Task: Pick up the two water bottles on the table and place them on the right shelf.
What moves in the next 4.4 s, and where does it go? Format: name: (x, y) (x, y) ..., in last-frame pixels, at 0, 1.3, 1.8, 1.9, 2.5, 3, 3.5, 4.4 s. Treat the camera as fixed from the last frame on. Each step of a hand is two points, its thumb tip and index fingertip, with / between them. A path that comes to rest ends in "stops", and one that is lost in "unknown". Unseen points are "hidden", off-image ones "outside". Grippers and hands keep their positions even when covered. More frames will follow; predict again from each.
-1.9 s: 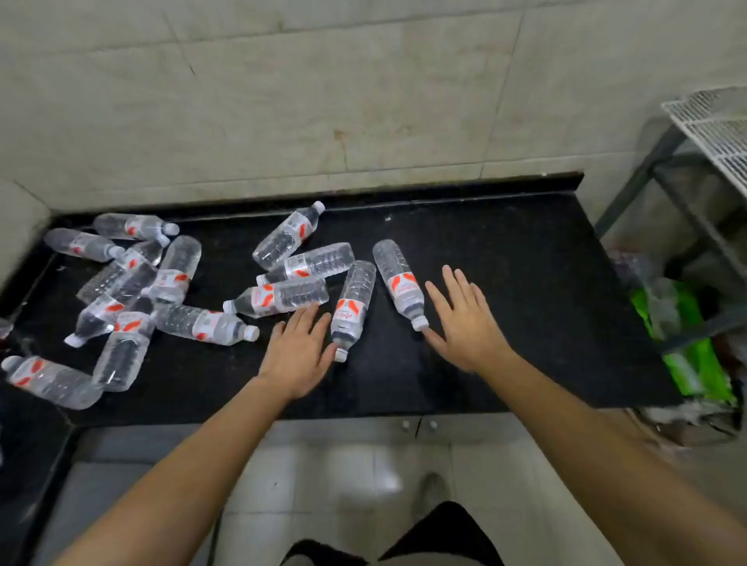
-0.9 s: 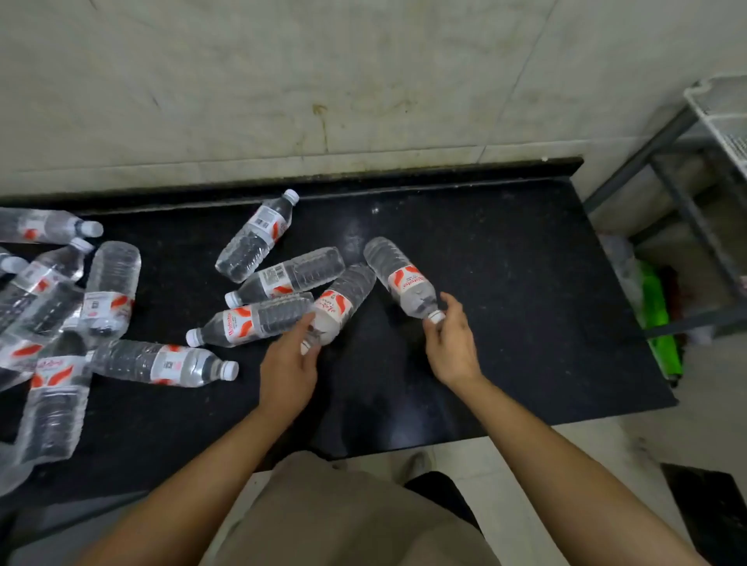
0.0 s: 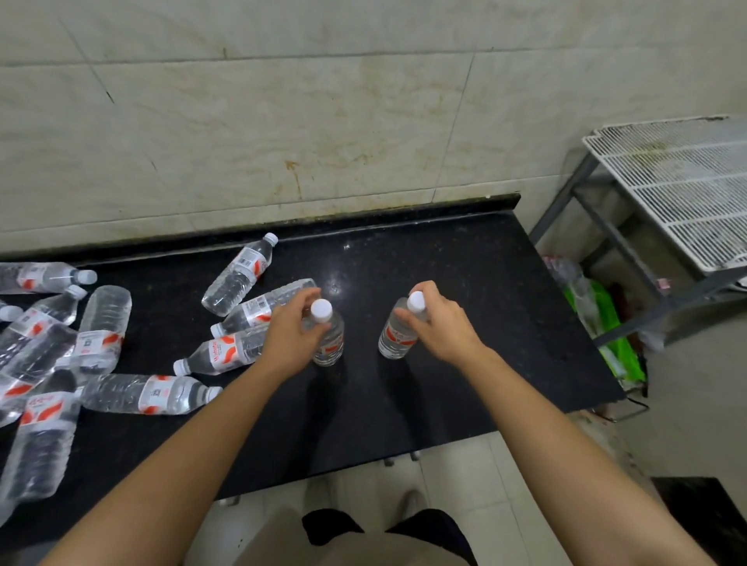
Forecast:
clear water bottle with red-white label: (327, 335) (440, 324) (668, 328) (734, 313) outside outside outside outside
clear water bottle with red-white label: (402, 327) (535, 363) outside outside outside outside outside outside
left hand: (328, 325)/(323, 296) (452, 288)/(446, 272) (700, 287)/(664, 267) outside/(723, 257) outside outside/(735, 50) outside/(738, 30) (729, 59)/(702, 45)
right hand: (399, 310)/(413, 299) (520, 358)/(562, 333) outside outside outside outside outside outside/(745, 53)

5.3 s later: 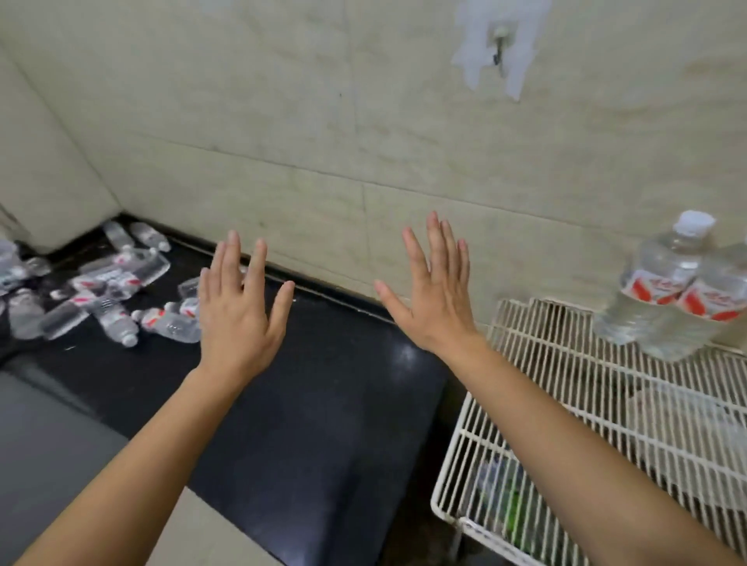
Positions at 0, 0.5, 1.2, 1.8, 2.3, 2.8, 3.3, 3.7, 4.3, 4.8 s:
clear water bottle with red-white label: (114, 320) (114, 320) (114, 320) (114, 321) (123, 326) (136, 345) (145, 351) (139, 349) (130, 350) (140, 300)
clear water bottle with red-white label: (170, 323) (170, 323) (170, 323) (169, 327) (184, 341) (213, 377) (206, 372) (212, 384) (213, 385) (205, 335)
left hand: (285, 283)/(258, 247) (28, 343)/(27, 319) (62, 332)/(54, 308) (100, 334)/(126, 301) (113, 332)/(137, 313) (140, 331)/(142, 344) (146, 347)/(147, 352) (138, 347)/(143, 337) (135, 350)/(127, 335) (135, 299)/(145, 291)
right hand: (381, 282)/(410, 227) (135, 319)/(156, 274) (145, 320)/(163, 294) (143, 331)/(158, 307) (162, 341)/(172, 319) (195, 361)/(218, 366) (174, 366)/(210, 343) (197, 371)/(225, 370) (184, 361)/(224, 361) (169, 324)/(203, 314)

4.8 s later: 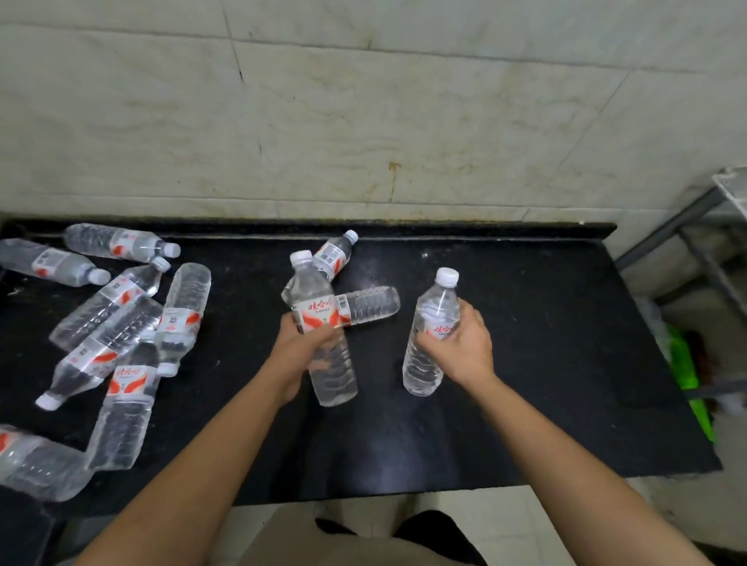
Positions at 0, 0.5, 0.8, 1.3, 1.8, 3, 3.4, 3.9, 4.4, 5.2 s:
clear water bottle with red-white label: (322, 330) (540, 256) outside outside outside outside outside outside outside outside
clear water bottle with red-white label: (431, 333) (712, 330) outside outside outside outside outside outside outside outside
left hand: (340, 330)/(317, 315) (574, 215)/(547, 219) outside outside outside outside outside outside outside outside
right hand: (419, 338)/(445, 307) (727, 283)/outside outside outside outside outside outside outside outside outside

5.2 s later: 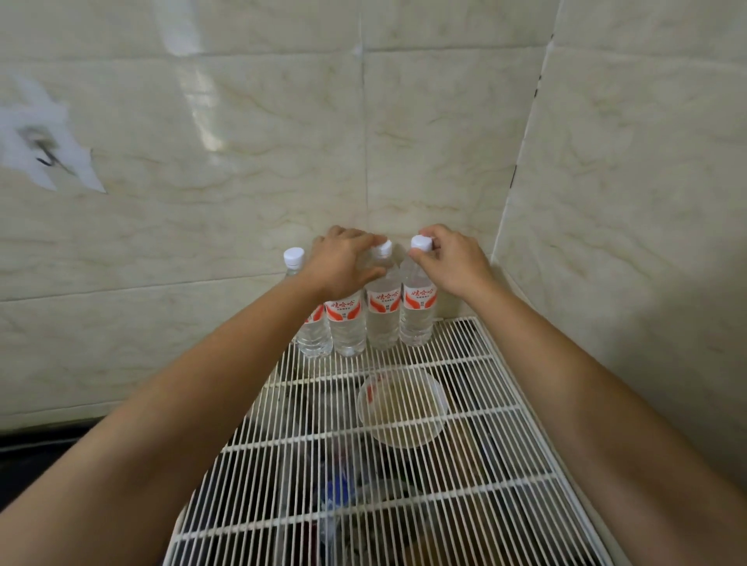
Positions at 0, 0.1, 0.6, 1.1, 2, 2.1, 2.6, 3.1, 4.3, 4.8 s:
left hand: (387, 265)/(381, 237) (370, 256)/(365, 223) (105, 389)/(19, 336) unknown
right hand: (411, 248)/(421, 232) (413, 227)/(424, 210) (242, 305)/(261, 239) outside outside outside outside outside outside outside

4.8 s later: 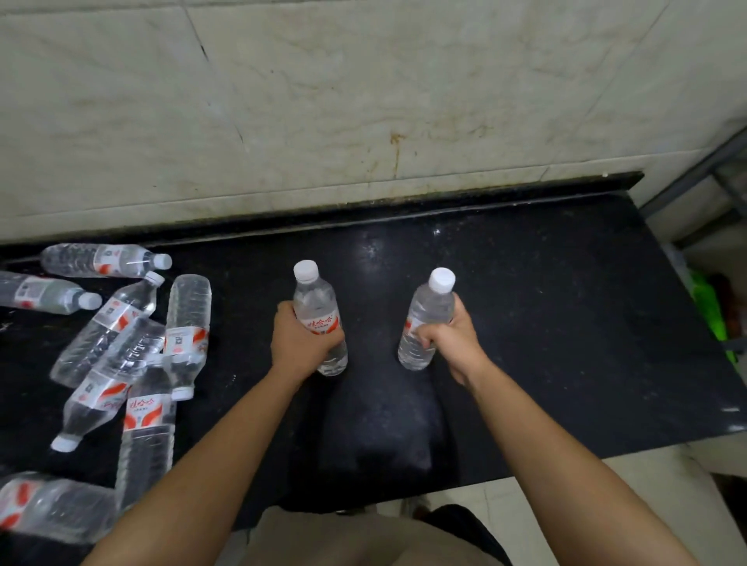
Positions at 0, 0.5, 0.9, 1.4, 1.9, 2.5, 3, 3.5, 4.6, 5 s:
clear water bottle with red-white label: (319, 320) (320, 325) (348, 306) (605, 307) outside outside outside outside outside outside
clear water bottle with red-white label: (426, 320) (418, 327) (464, 334) (737, 380) outside outside outside outside outside outside
left hand: (341, 335)/(309, 313) (341, 342)/(308, 314) (366, 306)/(345, 286) (655, 289)/(609, 265) outside outside outside outside outside outside
right hand: (422, 342)/(422, 306) (382, 335)/(444, 308) (476, 331)/(483, 306) outside outside outside outside outside outside outside

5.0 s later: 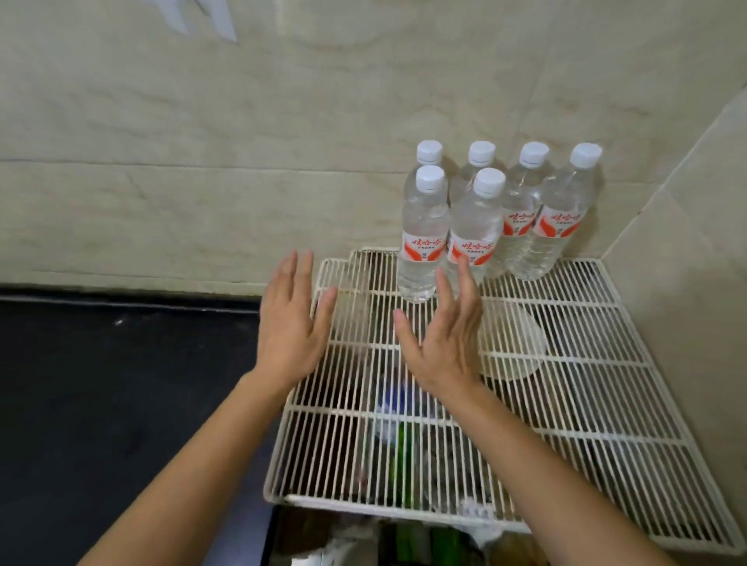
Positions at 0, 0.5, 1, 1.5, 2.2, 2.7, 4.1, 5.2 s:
left hand: (330, 288)/(306, 253) outside outside outside outside outside outside unknown
right hand: (398, 309)/(442, 263) (57, 400)/(69, 328) outside outside outside outside outside unknown

